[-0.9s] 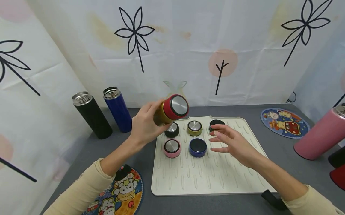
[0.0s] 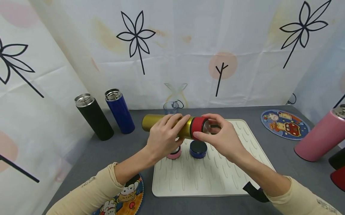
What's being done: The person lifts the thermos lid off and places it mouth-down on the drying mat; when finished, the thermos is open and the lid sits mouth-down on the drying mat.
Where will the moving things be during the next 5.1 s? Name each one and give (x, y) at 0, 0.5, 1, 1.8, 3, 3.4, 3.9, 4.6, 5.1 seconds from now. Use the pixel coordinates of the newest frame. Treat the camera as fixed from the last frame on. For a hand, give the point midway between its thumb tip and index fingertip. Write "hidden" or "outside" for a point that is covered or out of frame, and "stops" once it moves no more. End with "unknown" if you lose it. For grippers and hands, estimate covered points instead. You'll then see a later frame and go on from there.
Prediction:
gold thermos body: (167, 125) (168, 127) (172, 129) (170, 131) (168, 131) (168, 131) (167, 131) (167, 134) (167, 136)
red thermos lid with steel top: (200, 128) (204, 131) (209, 133) (205, 136) (203, 133) (204, 134) (204, 134) (203, 135) (204, 138)
left hand: (185, 127) (184, 130) (176, 131) (173, 133) (171, 132) (171, 132) (171, 133) (170, 135) (170, 137)
right hand: (199, 126) (204, 127) (207, 129) (205, 140) (203, 138) (205, 126) (202, 130) (201, 139) (202, 144)

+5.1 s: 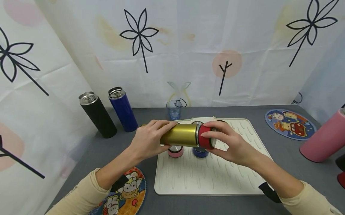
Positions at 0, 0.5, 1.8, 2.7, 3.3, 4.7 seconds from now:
gold thermos body: (169, 134) (172, 135) (160, 113) (146, 107) (146, 105) hidden
red thermos lid with steel top: (207, 137) (211, 139) (221, 132) (227, 140) (226, 144) hidden
left hand: (173, 135) (174, 137) (158, 118) (146, 107) (145, 104) unknown
right hand: (205, 144) (211, 149) (221, 132) (223, 138) (221, 144) unknown

